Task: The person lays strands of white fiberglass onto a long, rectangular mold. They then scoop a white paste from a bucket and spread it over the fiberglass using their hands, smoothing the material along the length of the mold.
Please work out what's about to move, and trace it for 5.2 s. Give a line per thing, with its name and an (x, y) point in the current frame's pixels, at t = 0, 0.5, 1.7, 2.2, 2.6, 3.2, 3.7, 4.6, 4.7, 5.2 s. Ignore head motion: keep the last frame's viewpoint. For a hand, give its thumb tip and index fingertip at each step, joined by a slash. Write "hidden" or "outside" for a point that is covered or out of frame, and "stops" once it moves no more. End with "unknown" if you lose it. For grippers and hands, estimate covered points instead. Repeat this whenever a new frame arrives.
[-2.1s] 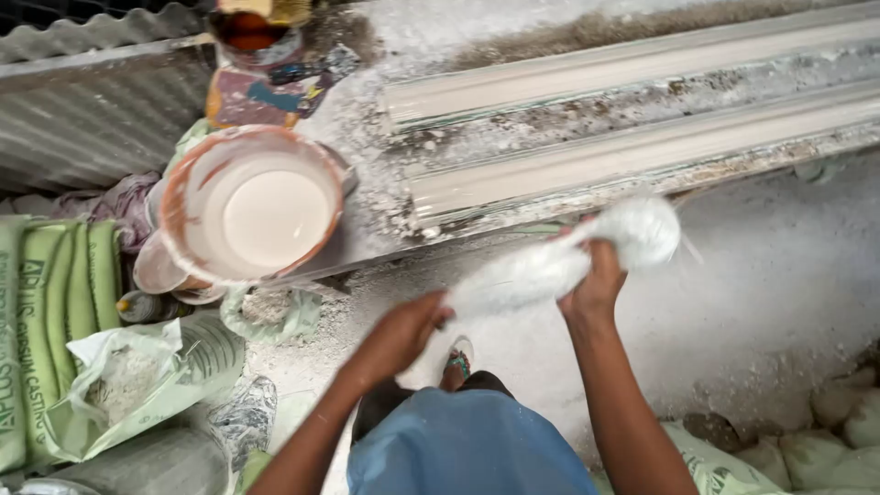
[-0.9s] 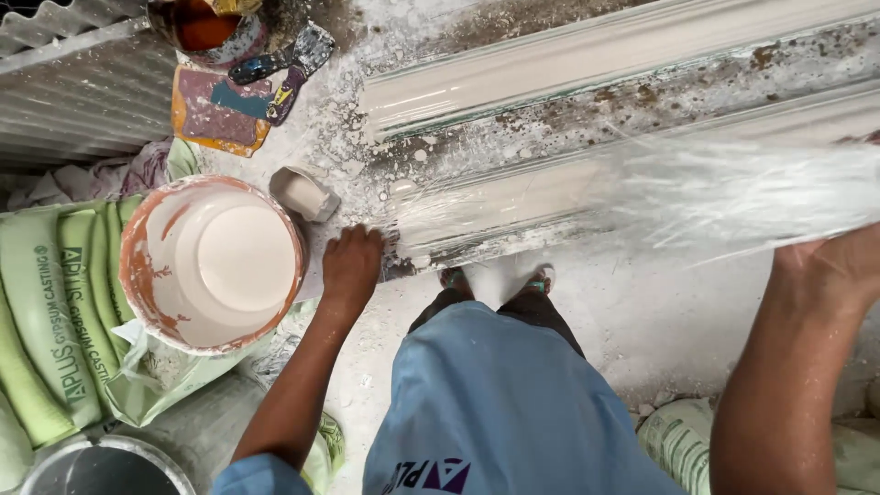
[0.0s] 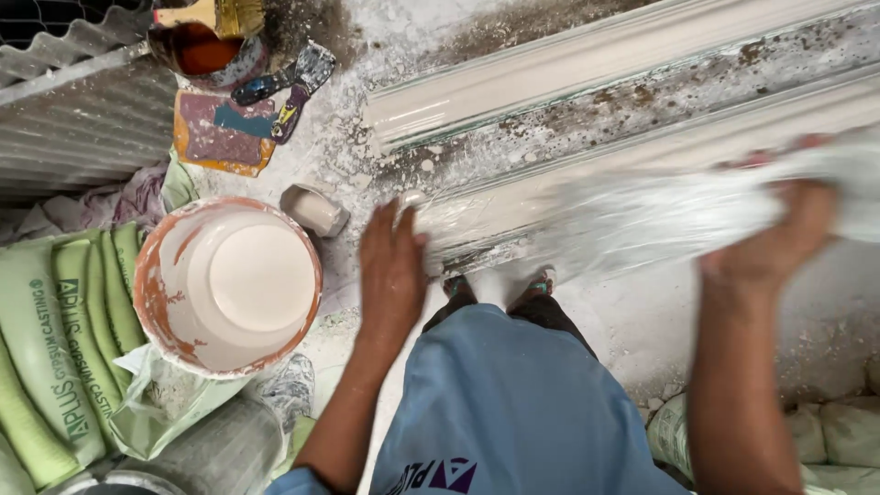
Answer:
bundle of white fiberglass strands: (743, 203) (846, 124) outside outside outside outside outside outside outside outside
left hand: (423, 238)/(409, 208) (461, 241)/(458, 234) (580, 205)/(567, 203) (613, 205)/(613, 199) (749, 205)/(755, 181) (807, 182)/(800, 180) outside outside outside (764, 149)/(755, 152)
right hand: (774, 188)/(756, 161) outside outside outside outside outside outside outside outside outside

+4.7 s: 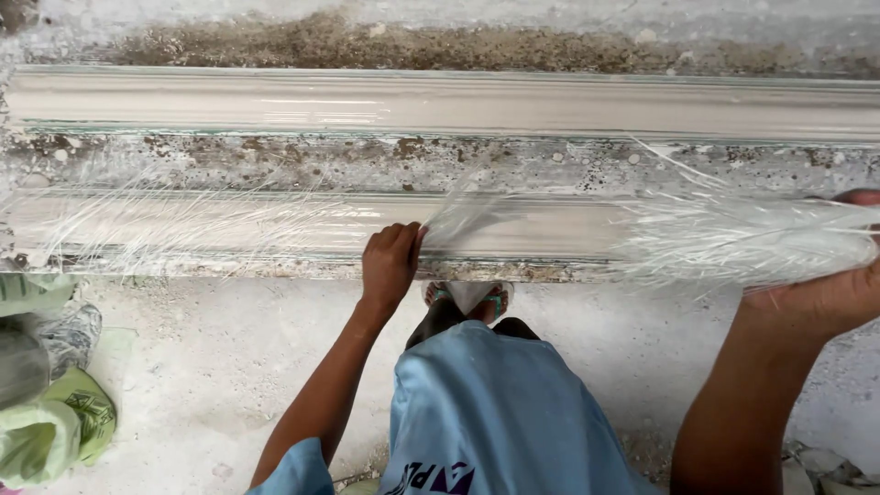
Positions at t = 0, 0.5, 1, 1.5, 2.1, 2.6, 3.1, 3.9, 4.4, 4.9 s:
bundle of white fiberglass strands: (777, 239) (704, 229) (575, 209) (710, 208) (732, 251) outside outside outside outside outside
left hand: (426, 233)/(421, 228) (333, 240)/(329, 241) (342, 235)/(324, 206) (426, 254)/(426, 251) (582, 277)/(585, 257) (684, 261)/(666, 235) (627, 255)/(612, 256) (765, 257)/(750, 225) (712, 256)/(688, 226) (752, 258)/(731, 241)
right hand: outside (781, 209)/(779, 185) (578, 186)/(578, 167) (725, 194)/(709, 180) (757, 230)/(762, 211) outside outside outside outside outside

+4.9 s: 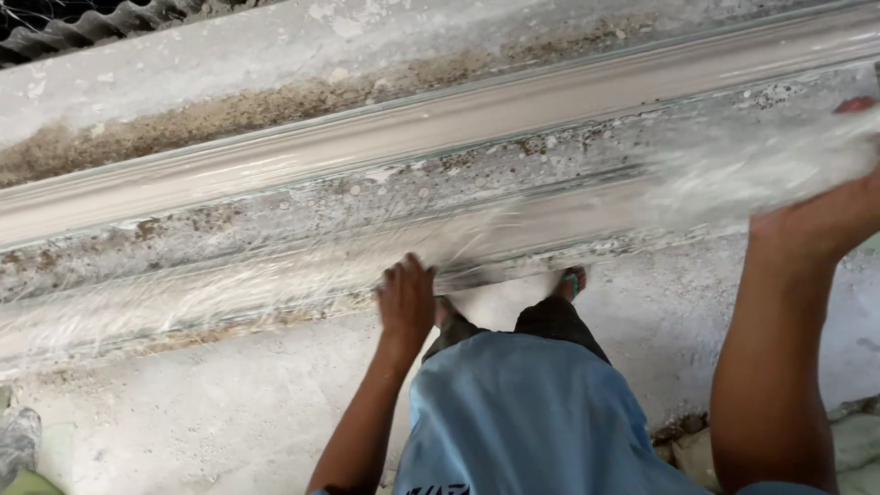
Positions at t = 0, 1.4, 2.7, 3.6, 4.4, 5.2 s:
bundle of white fiberglass strands: (777, 165) (833, 170) outside outside outside outside
left hand: (431, 272)/(417, 258) (673, 235)/(656, 213) outside (776, 188)/(746, 186) outside outside
right hand: (858, 142)/(833, 128) (843, 149)/(851, 122) outside outside outside outside

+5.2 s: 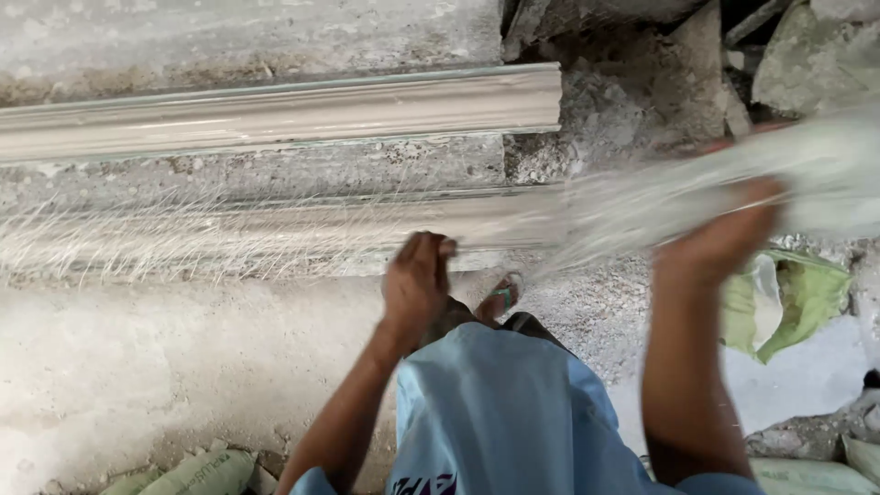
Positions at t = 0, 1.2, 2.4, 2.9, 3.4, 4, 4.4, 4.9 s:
bundle of white fiberglass strands: (736, 186) (823, 205) outside (689, 206) (634, 133) (221, 206) (25, 202) outside
left hand: (447, 248)/(450, 247) (545, 241)/(544, 247) (506, 227)/(495, 223) (573, 248)/(571, 235) (295, 235)/(306, 226) (0, 245)/(4, 240) outside outside
right hand: (777, 184)/(761, 141) (844, 207)/(858, 162) outside (678, 207)/(691, 188) (696, 126)/(689, 93) (218, 181)/(214, 169) outside outside

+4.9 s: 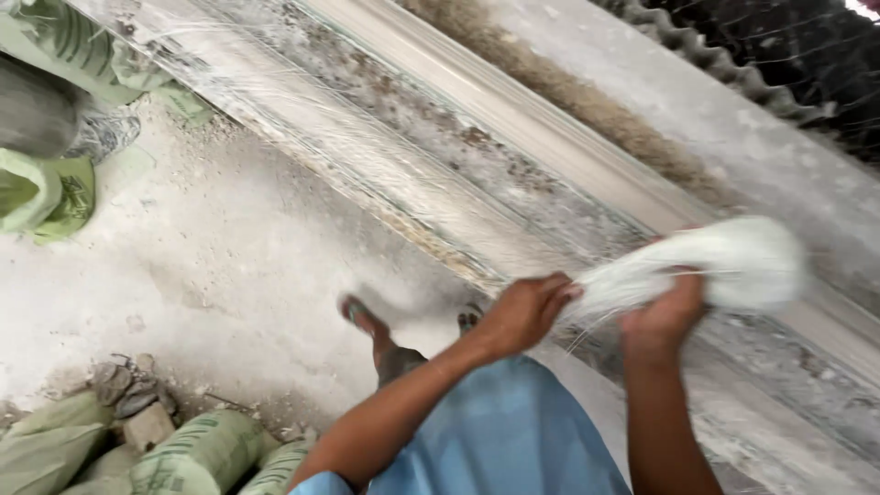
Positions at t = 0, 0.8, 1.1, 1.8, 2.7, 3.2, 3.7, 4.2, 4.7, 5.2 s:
bundle of white fiberglass strands: (687, 265) (538, 218) (439, 94) outside outside outside outside outside (484, 12) (516, 34)
left hand: (571, 284)/(569, 282) (250, 53)/(250, 54) (202, 14)/outside outside outside outside outside outside (368, 1)/(376, 10) outside/(429, 17)
right hand: (706, 253)/(710, 230) (570, 226)/(606, 214) (443, 85)/(449, 74) outside outside outside outside outside (517, 19)/(536, 19) (533, 58)/(531, 59)

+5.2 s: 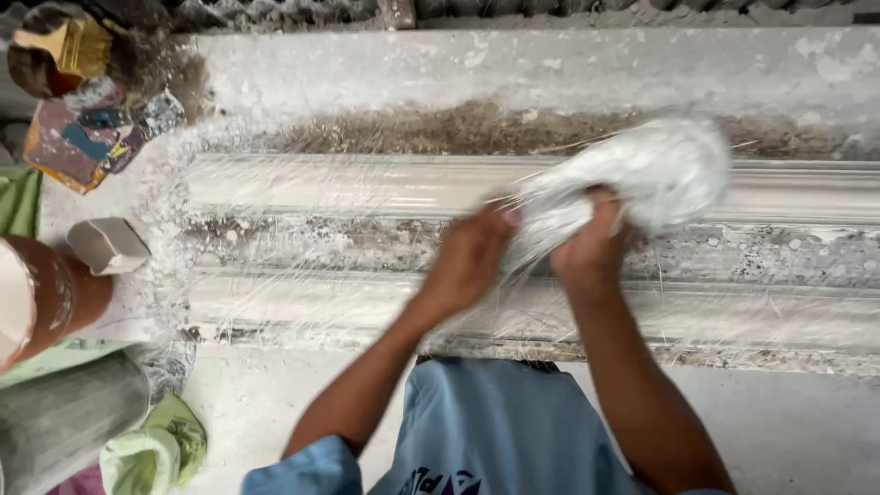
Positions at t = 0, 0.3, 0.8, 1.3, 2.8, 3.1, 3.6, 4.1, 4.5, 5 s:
bundle of white fiberglass strands: (619, 179) (826, 144) (820, 156) (740, 183) outside outside outside outside outside outside
left hand: (500, 213)/(511, 205) (409, 193)/(408, 196) (451, 195)/(455, 191) (509, 212)/(519, 217) (676, 198)/(657, 176) (766, 214)/(770, 209) (860, 247)/(843, 249) outside outside outside/(867, 195)
right hand: (634, 178)/(631, 180) outside outside (743, 188)/(729, 185) outside outside outside outside outside outside

